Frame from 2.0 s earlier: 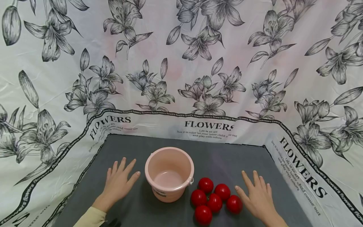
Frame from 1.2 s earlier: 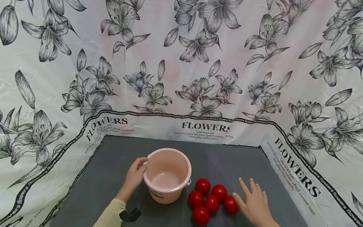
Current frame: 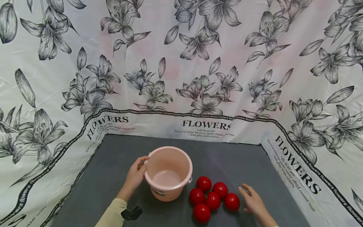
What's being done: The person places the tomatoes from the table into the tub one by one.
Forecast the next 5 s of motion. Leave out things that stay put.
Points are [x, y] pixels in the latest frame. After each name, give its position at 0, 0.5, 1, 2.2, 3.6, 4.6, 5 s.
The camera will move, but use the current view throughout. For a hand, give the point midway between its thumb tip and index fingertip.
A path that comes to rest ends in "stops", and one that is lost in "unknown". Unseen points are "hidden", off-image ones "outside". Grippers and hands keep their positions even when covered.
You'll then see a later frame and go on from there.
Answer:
red tomato: [232, 202] [231, 202] [231, 202] [224, 166] [161, 176] hidden hidden
right hand: [242, 184] [229, 192] [228, 194] [222, 159] [159, 178] [164, 188] [162, 187]

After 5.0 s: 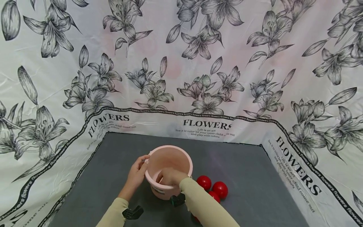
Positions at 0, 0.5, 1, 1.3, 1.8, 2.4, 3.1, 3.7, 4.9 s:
right hand: [162, 185] [162, 175] [196, 164] [223, 166] [252, 175] [242, 185] [227, 183] [221, 183] [220, 182]

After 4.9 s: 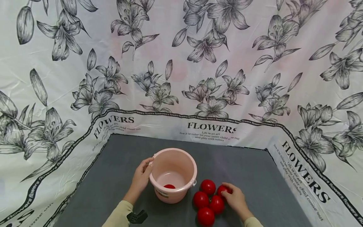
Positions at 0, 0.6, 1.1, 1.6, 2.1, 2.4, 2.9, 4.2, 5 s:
red tomato: [224, 192] [234, 179] [239, 162] [220, 151] [182, 156] [170, 164] [164, 178] [167, 172] [179, 180]
right hand: [225, 186] [235, 174] [240, 157] [221, 147] [183, 152] [170, 159] [163, 175] [171, 167] [230, 167]

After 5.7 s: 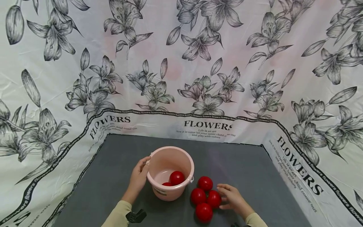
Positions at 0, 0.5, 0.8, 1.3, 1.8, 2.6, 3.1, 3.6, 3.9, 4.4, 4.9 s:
red tomato: [214, 199] [214, 199] [214, 199] [215, 196] [216, 176] [185, 158] [169, 166] [165, 175] [163, 177] [161, 174] [159, 176]
right hand: [219, 186] [214, 190] [214, 190] [216, 188] [217, 169] [187, 153] [170, 161] [163, 172] stops

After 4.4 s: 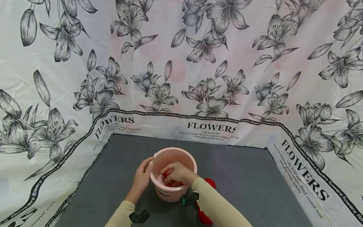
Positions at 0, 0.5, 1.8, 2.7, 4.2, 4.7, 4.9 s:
red tomato: [210, 183] [210, 183] [210, 183] [208, 185] [215, 164] [200, 154] [190, 157]
right hand: [166, 177] [166, 175] [225, 167] [210, 179] [216, 160] [201, 150] [192, 153]

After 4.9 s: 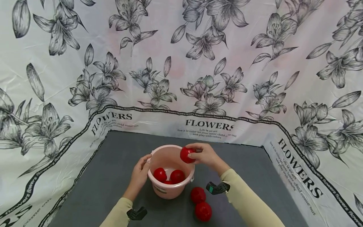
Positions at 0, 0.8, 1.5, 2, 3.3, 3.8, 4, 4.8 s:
red tomato: [188, 154] [166, 173] [163, 178] stops
right hand: [190, 151] [165, 169] [160, 180] [161, 178] [239, 167] [232, 186] [227, 191] [208, 204]

